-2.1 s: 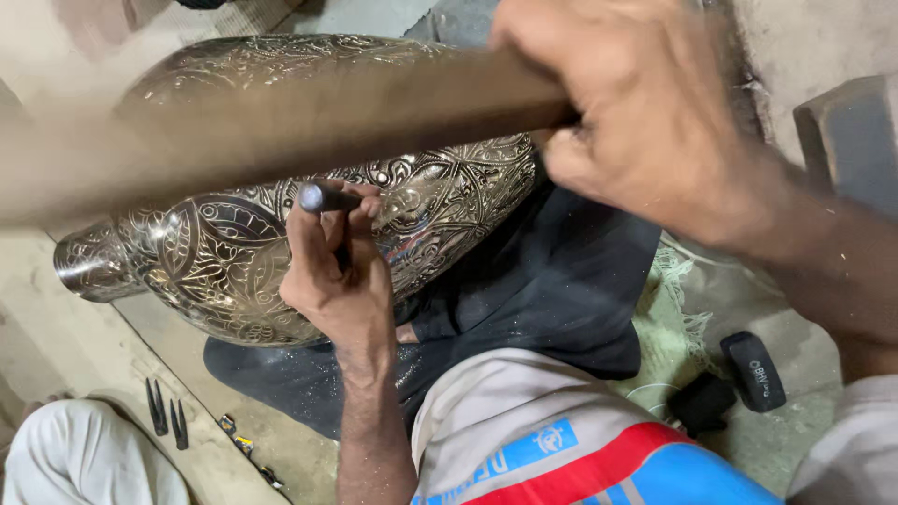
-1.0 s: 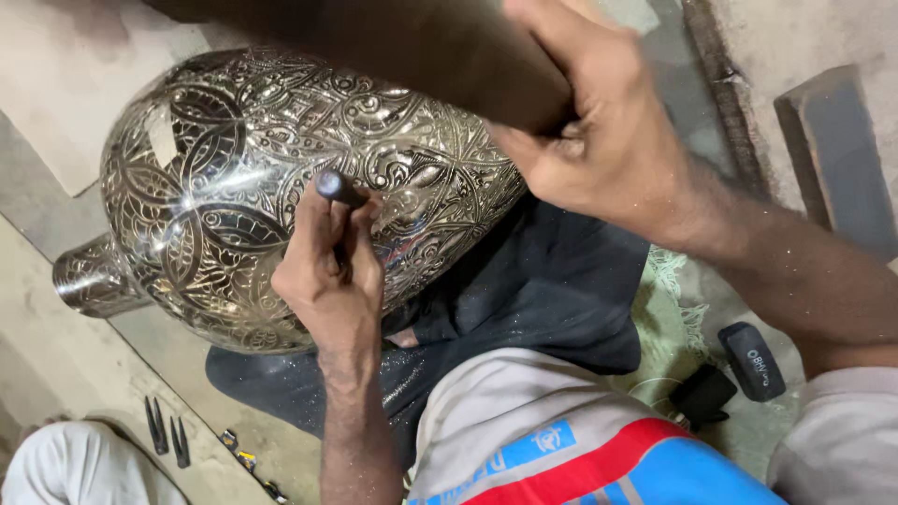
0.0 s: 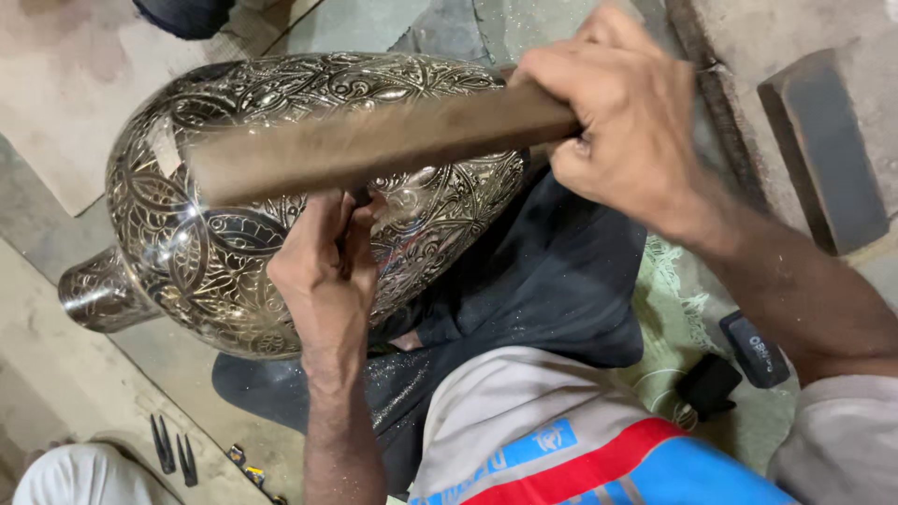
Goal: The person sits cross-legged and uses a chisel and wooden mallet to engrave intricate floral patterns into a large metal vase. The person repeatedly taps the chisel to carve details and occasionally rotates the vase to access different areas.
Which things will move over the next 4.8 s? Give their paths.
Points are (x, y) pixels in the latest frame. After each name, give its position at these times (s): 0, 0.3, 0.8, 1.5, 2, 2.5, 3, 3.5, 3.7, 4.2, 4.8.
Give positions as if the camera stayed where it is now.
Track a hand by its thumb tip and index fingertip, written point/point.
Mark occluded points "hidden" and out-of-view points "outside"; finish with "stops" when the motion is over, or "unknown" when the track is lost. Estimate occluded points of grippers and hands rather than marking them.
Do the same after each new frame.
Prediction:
metal chisel: (359, 198) (362, 183) (358, 190) (366, 189) (376, 190) (372, 191) (230, 420) (123, 437) (127, 399) (211, 303) (327, 240)
wooden mallet stick: (407, 136) (424, 119) (455, 74) (490, 104) (525, 137) (524, 149) (574, 106) (659, 103) (550, 183) (506, 199) (479, 160)
left hand: (355, 212)/(347, 175) (361, 211)/(345, 162) (360, 210)/(347, 166) (358, 224)/(346, 168) (364, 226)/(361, 168) (352, 231)/(353, 173) (231, 416)/(203, 415) (164, 396)/(133, 412) (176, 383)/(129, 385) (250, 309)/(191, 294) (342, 244)/(314, 232)
right hand: (545, 121)/(526, 84) (551, 122)/(540, 95) (552, 161)/(526, 71) (614, 144)/(560, 82) (614, 161)/(583, 90) (617, 163)/(566, 117) (591, 169)/(595, 124) (577, 218)/(583, 194) (539, 280)/(538, 255) (528, 269)/(508, 257) (522, 241)/(527, 216)

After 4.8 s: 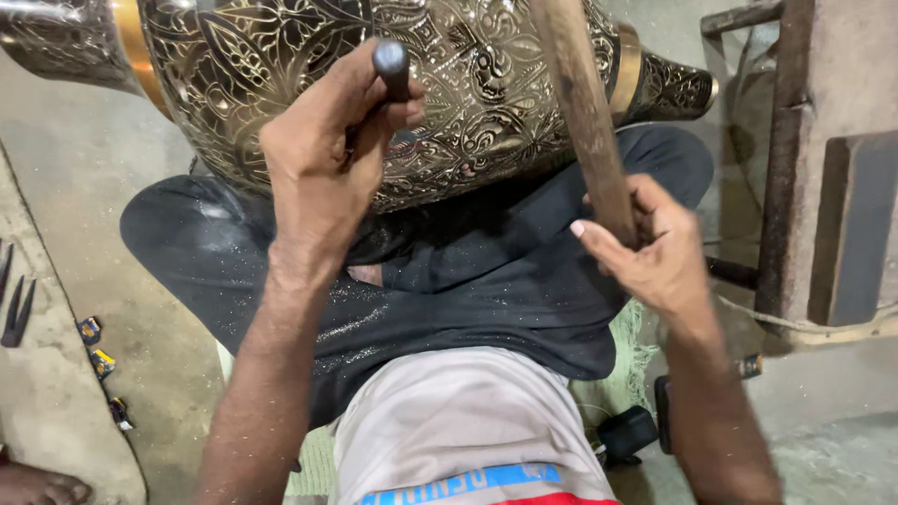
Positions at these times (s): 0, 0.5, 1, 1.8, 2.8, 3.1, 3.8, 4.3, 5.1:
metal chisel: (396, 77) (415, 71) (419, 69) (425, 78) (448, 80) (458, 80) (472, 85) (478, 90) (457, 95)
wooden mallet stick: (586, 112) (568, 96) (668, 106) (548, 96) (577, 111) (672, 146) (613, 141) (691, 173) (592, 161)
left hand: (404, 98)/(392, 50) (416, 91)/(405, 44) (418, 91)/(408, 42) (421, 87)/(419, 43) (410, 99)/(442, 59) (416, 106)/(454, 62) (449, 107)/(471, 64) (438, 105)/(470, 82) (455, 116)/(461, 82)
right hand: (579, 227)/(596, 204) (622, 191)/(639, 146) (633, 166)/(652, 133) (620, 161)/(643, 138) (628, 179)/(655, 166) (617, 187)/(638, 159) (605, 195)/(634, 183) (602, 203)/(634, 199) (587, 222)/(621, 195)

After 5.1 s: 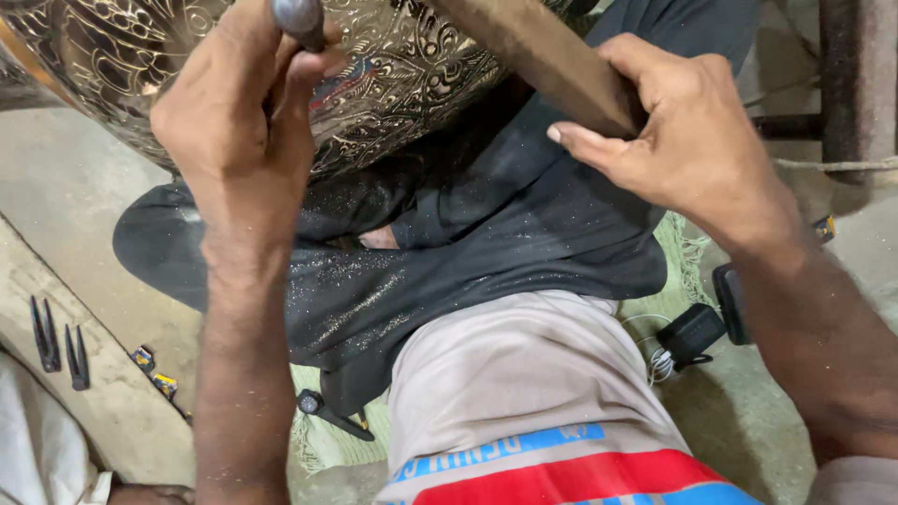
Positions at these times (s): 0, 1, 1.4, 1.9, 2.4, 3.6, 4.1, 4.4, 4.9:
metal chisel: (305, 25) (300, 22) (238, 73) (198, 107) hidden hidden (249, 106) (257, 135) (237, 149)
wooden mallet stick: (540, 53) (545, 48) (547, 44) (223, 228) (223, 174) (316, 84) (344, 33) (361, 3) (205, 258)
left hand: (322, 56)/(295, 3) (288, 30)/(283, 7) (281, 58)/(211, 39) (229, 147)/(200, 119) (266, 140)/(196, 97) (265, 112)/(247, 100) (286, 86)/(219, 78) (290, 108)/(229, 107) (281, 157)/(247, 132)
right hand: (558, 134)/(591, 85) (613, 103)/(662, 60) (615, 101)/(664, 59) (512, 149)/(537, 108) (482, 136)/(484, 78) (585, 121)/(588, 66) (576, 91)/(582, 48) (551, 92)/(557, 51) (471, 97)/(479, 64)

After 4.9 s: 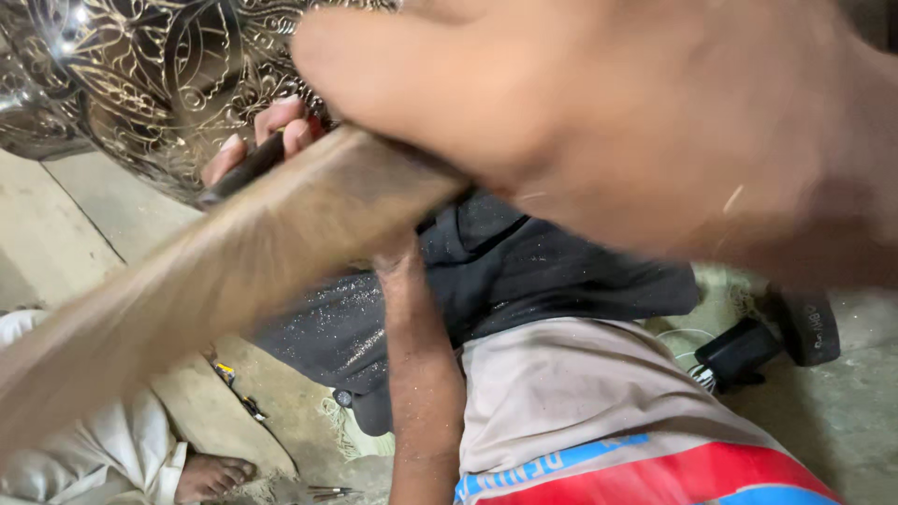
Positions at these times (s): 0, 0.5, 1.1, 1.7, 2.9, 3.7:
metal chisel: (250, 168) hidden hidden (250, 176) (350, 43) (331, 51)
wooden mallet stick: (224, 274) (195, 268) (214, 211) (309, 66) (618, 17) (496, 23)
left hand: (290, 173)/(259, 151) (289, 177)/(241, 139) (320, 166)/(265, 193) (287, 147)/(217, 154) (365, 70)/(342, 12) (330, 72)/(337, 24)
right hand: (469, 100)/(475, 66) (456, 106)/(466, 77) (463, 88)/(481, 67) (560, 35)/(582, 23) (612, 98)/(637, 74) (669, 71)/(699, 40)

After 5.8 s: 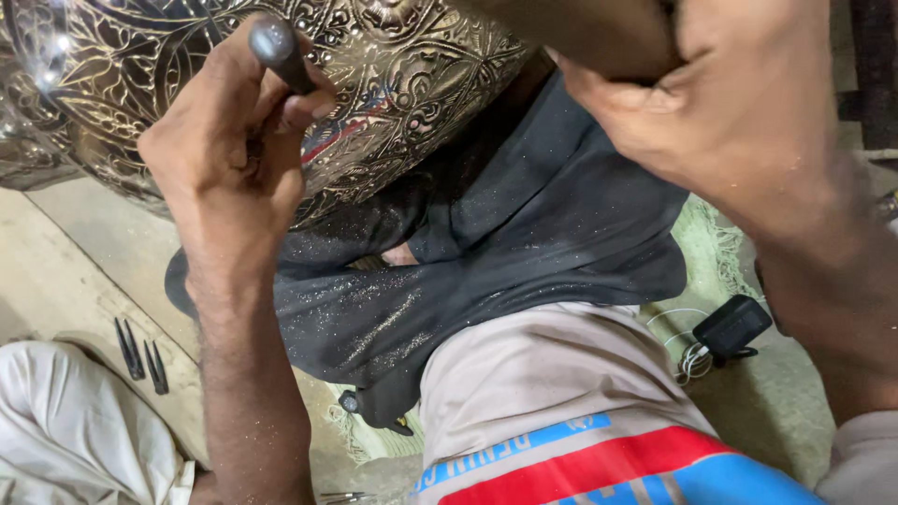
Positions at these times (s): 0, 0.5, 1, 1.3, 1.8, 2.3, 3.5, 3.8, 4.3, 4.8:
metal chisel: (286, 60) (223, 43) (316, 85) (310, 83) (318, 116) (322, 101) (382, 86) (398, 76) (408, 82) (422, 87)
wooden mallet stick: hidden (538, 33) (518, 23) (493, 2) (469, 43) (495, 32) (550, 56) (576, 27) (581, 27) (568, 54)
left hand: (300, 91)/(279, 38) (257, 60)/(197, 25) (330, 81)/(301, 31) (328, 78)/(305, 38) (333, 92)/(327, 71) (332, 99)/(329, 58) (367, 103)/(377, 51) (366, 115)/(385, 58) (374, 117)/(389, 71) (401, 128)/(395, 81)

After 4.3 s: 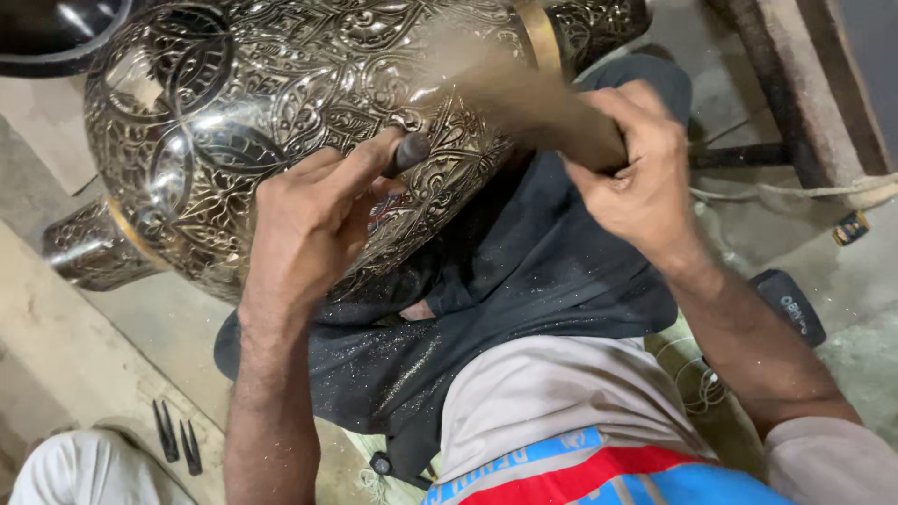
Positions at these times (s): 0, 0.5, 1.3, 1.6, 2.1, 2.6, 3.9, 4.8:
metal chisel: (406, 156) (416, 159) (418, 163) (418, 167) (388, 156) (387, 154) (260, 203) (174, 391)
wooden mallet stick: (533, 105) (528, 123) (620, 116) (486, 148) (529, 140) (485, 136) (557, 126) outside
large engraved metal vase: (302, 129) (302, 129) (302, 129) (302, 129) (302, 129) (302, 129) (321, 183) (182, 264)
left hand: (380, 183)/(391, 150) (402, 190)/(396, 156) (406, 192)/(414, 144) (406, 189)/(412, 140) (357, 175)/(379, 134) (358, 175)/(379, 141) (285, 224)/(277, 199) (210, 377)/(149, 378)
right hand: (575, 148)/(573, 121) (566, 159)/(567, 139) (558, 187)/(569, 174) (550, 196)/(567, 189) (553, 198)/(568, 171) (551, 197)/(564, 172) (605, 164)/(614, 145) (608, 113)/(624, 50)

